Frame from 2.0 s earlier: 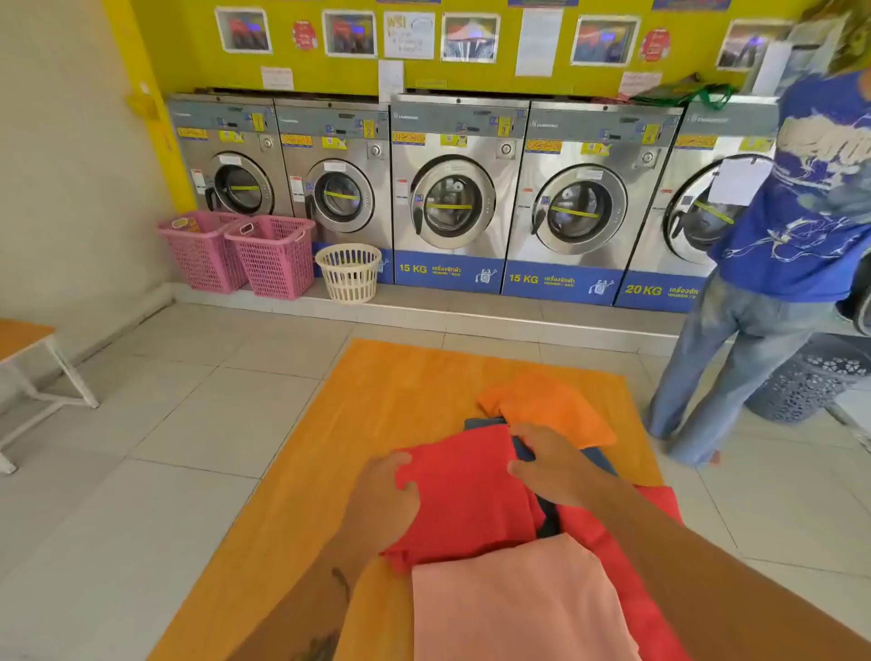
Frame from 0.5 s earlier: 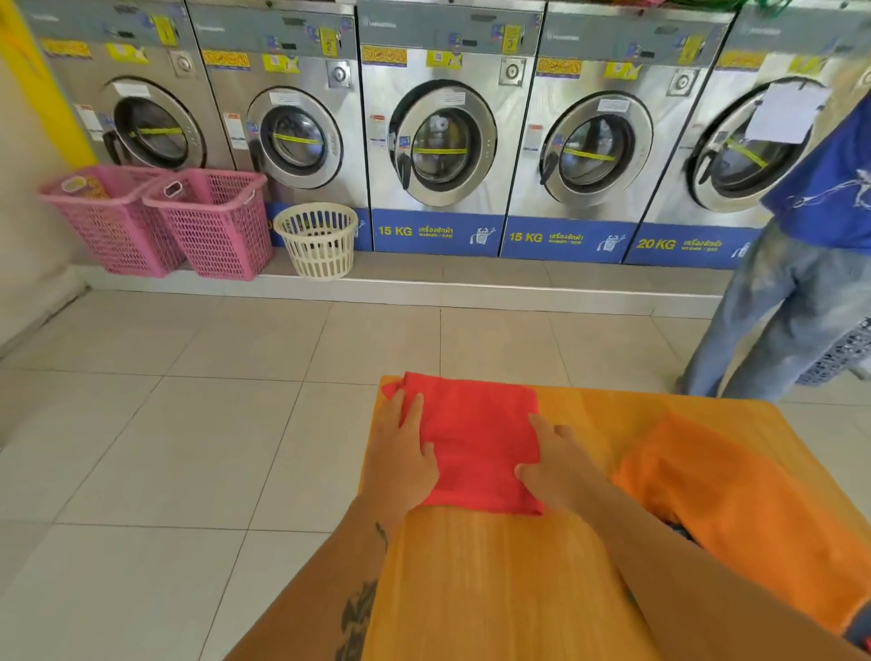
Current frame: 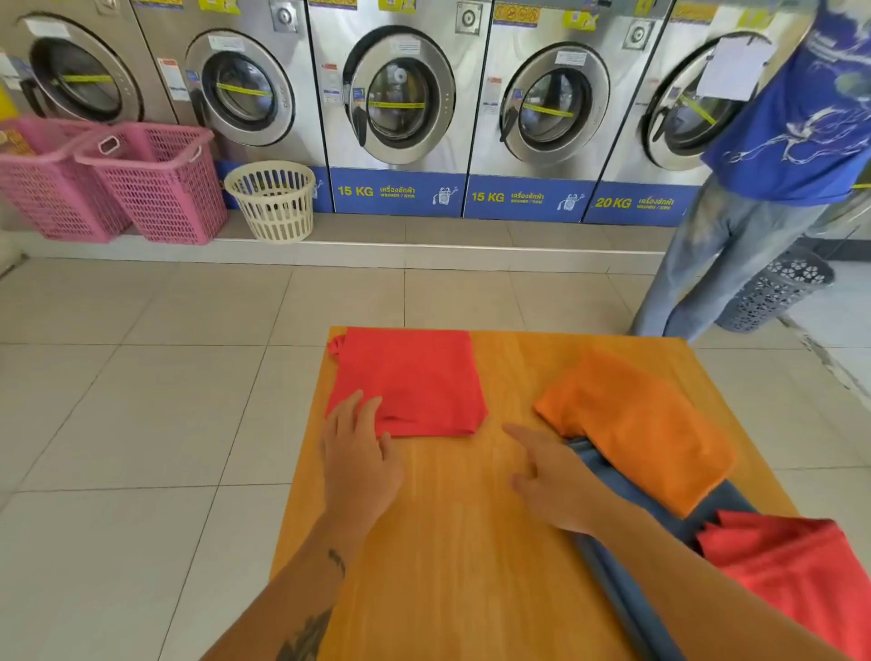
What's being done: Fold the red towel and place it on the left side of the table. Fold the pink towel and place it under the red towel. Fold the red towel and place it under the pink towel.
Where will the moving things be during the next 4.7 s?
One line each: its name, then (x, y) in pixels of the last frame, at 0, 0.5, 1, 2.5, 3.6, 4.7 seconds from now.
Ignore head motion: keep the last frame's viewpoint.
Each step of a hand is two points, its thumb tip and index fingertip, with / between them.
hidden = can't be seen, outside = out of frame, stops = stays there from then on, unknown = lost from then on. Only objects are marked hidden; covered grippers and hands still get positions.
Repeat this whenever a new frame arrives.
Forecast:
pink folded cloth: hidden outside outside (416, 537) (399, 524) (399, 524)
red folded cloth: (796, 579) (796, 579) (796, 579) (796, 579) outside outside
left hand: (384, 433)/(378, 398) outside outside (360, 520)/(365, 467) (835, 593)/(846, 516) (778, 643)/(842, 603)
right hand: (511, 477)/(506, 423) outside outside (502, 562)/(507, 497) outside outside

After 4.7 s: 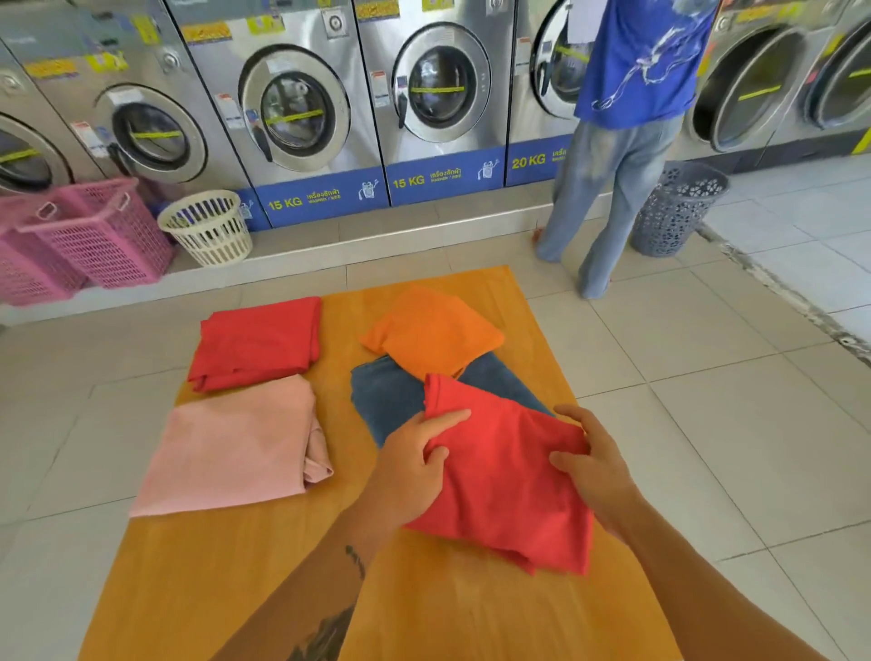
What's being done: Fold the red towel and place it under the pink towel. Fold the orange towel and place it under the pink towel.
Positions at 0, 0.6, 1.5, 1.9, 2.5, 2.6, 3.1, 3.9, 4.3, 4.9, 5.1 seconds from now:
red folded cloth: (504, 474) (232, 563) (246, 575) (203, 523) stops
orange folded cloth: (433, 331) (433, 331) (433, 331) (433, 331) (433, 331) (433, 331) (431, 334) (420, 304) (402, 344) (199, 586) (157, 634)
left hand: (441, 445)/(472, 406) (121, 562)/(124, 519) (139, 586)/(156, 540) (119, 522)/(132, 488) (413, 395)/(413, 361) (414, 380)/(415, 349) (396, 309)/(399, 292) (374, 293)/(384, 243) (333, 362)/(319, 290) (85, 628)/(60, 548) (54, 651)/(33, 582)
right hand: (556, 462)/(551, 410) (255, 502)/(242, 497) (286, 558)/(277, 510) (320, 502)/(324, 461) (486, 381)/(495, 355) (481, 367)/(496, 345) (450, 331)/(468, 309) (468, 318)/(453, 267) (460, 347)/(448, 267) (292, 551)/(257, 477) (247, 599)/(216, 524)

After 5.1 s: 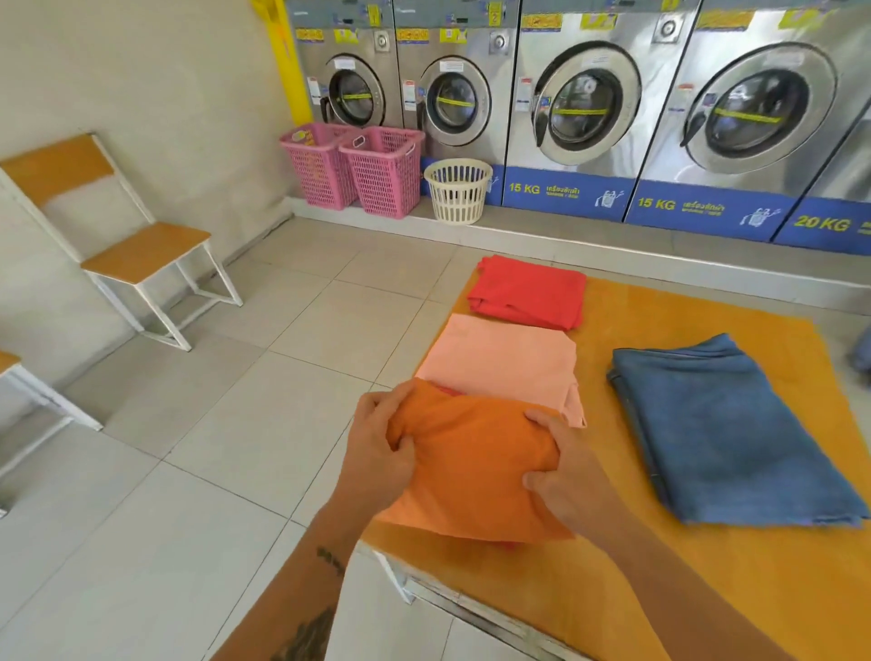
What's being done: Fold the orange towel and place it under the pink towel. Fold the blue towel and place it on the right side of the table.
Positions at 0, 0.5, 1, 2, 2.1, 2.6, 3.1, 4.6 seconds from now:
orange folded cloth: (470, 463) (471, 474) (468, 478) (464, 486) stops
folded blue jeans: (728, 436) (728, 436) (728, 436) (728, 436) (728, 436) (729, 433) (752, 437) (719, 352)
left hand: (403, 433)/(412, 381) (416, 449)/(426, 413) (423, 447)/(449, 390) (507, 421)/(527, 392) (547, 424)/(568, 393) (690, 457)/(659, 413) (686, 404)/(682, 380) (560, 324)/(576, 309)
right hand: (527, 480)/(522, 411) (511, 458)/(542, 409) (499, 457)/(535, 420) (618, 479)/(636, 444) (658, 479)/(676, 444) (838, 497)/(856, 475) (841, 455)/outside (679, 365)/(677, 350)

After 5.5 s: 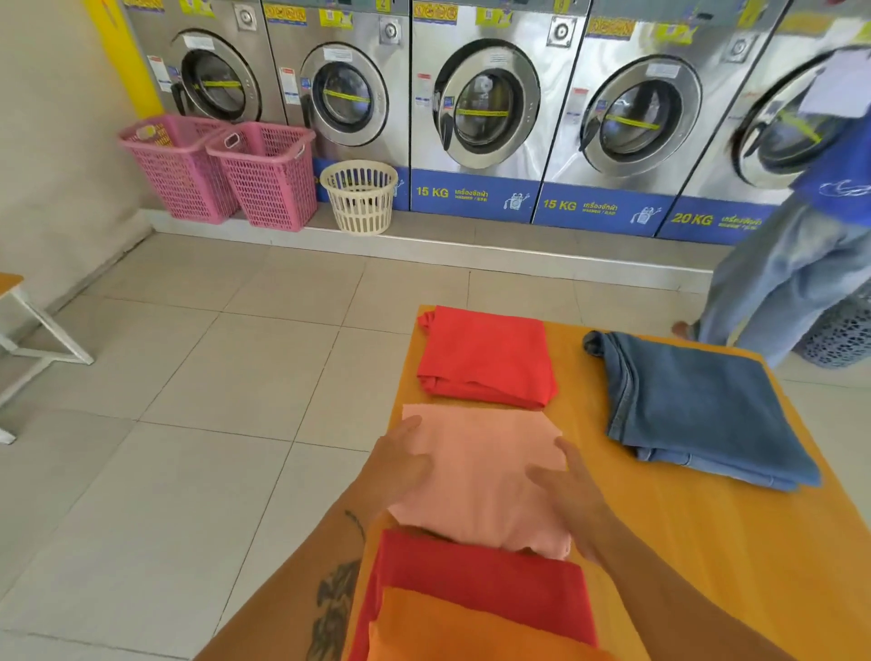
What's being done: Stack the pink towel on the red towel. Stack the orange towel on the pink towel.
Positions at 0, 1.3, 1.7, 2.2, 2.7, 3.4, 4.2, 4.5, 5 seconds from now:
pink folded cloth: (480, 476) (492, 347) (516, 392) stops
orange folded cloth: (470, 634) (470, 634) (470, 634) outside (499, 619) (480, 630) (482, 599) (517, 439) (495, 338)
left hand: (426, 460)/(420, 416) (446, 356)/(433, 353) (435, 426)/(449, 415) (415, 649)/(431, 578) (424, 586)/(417, 514) (403, 601)/(436, 560) (409, 560)/(429, 506) (455, 414)/(467, 370) (439, 344)/(447, 312)
right hand: (528, 468)/(554, 436) (538, 371)/(538, 350) (569, 443)/(572, 412) outside/(573, 644) (592, 646)/(595, 578) (558, 660)/(590, 572) (551, 615)/(568, 538) (582, 435)/(584, 384) (539, 356)/(541, 323)

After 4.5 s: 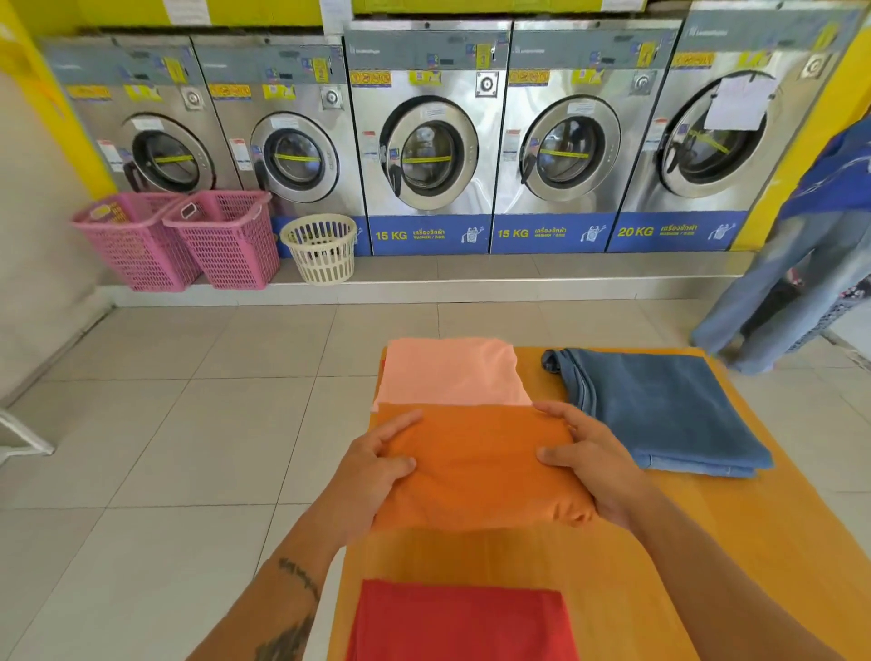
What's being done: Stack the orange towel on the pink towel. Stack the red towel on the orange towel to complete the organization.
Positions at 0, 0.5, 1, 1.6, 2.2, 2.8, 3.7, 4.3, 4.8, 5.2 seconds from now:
red folded cloth: (463, 624) hidden hidden outside (525, 660) (534, 498) (446, 358) (451, 368) (452, 369) (459, 368)
orange folded cloth: (476, 466) (458, 365) (464, 362) (444, 388) stops
left hand: (416, 451)/(422, 407) (401, 384)/(407, 351) (385, 408)/(390, 380) (420, 631)/(422, 570) (479, 615)/(443, 547) (454, 474)/(455, 442) (383, 355)/(394, 336) (437, 352)/(430, 329) (417, 357)/(407, 339) (405, 354)/(401, 356)
right hand: (537, 453)/(531, 403) (499, 381)/(497, 350) (518, 400)/(517, 368) (535, 644)/(530, 581) (564, 598)/(581, 542) (568, 459)/(561, 417) (507, 355)/(501, 331) (472, 352)/(482, 333) (488, 350)/(499, 332) (510, 353)/(518, 341)

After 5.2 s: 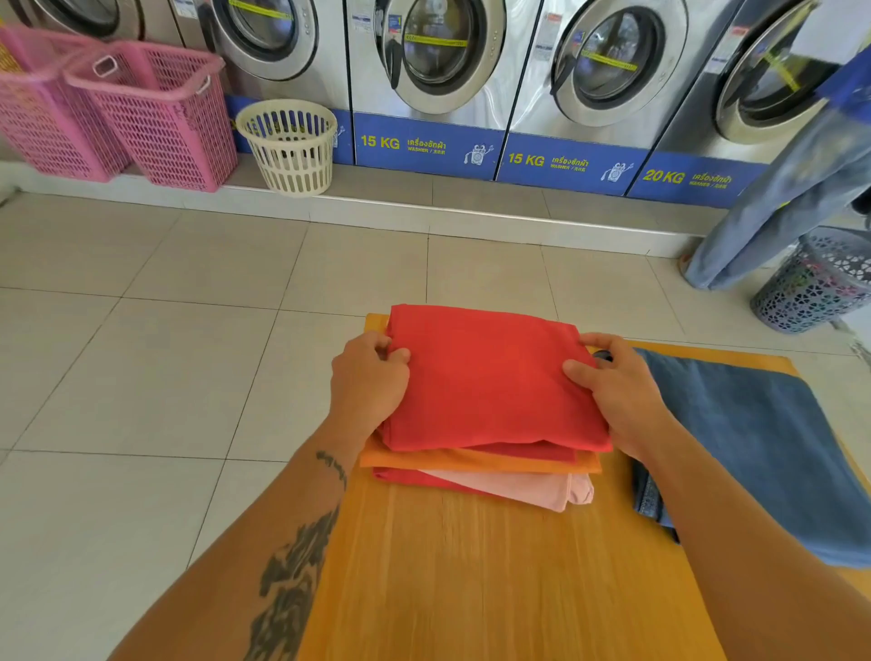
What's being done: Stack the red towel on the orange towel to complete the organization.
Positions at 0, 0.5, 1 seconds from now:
left hand: (403, 344)/(395, 343) (406, 372)/(407, 405) (385, 341)/(386, 347)
right hand: (564, 362)/(575, 341) (579, 402)/(591, 363) (594, 390)/(611, 350)

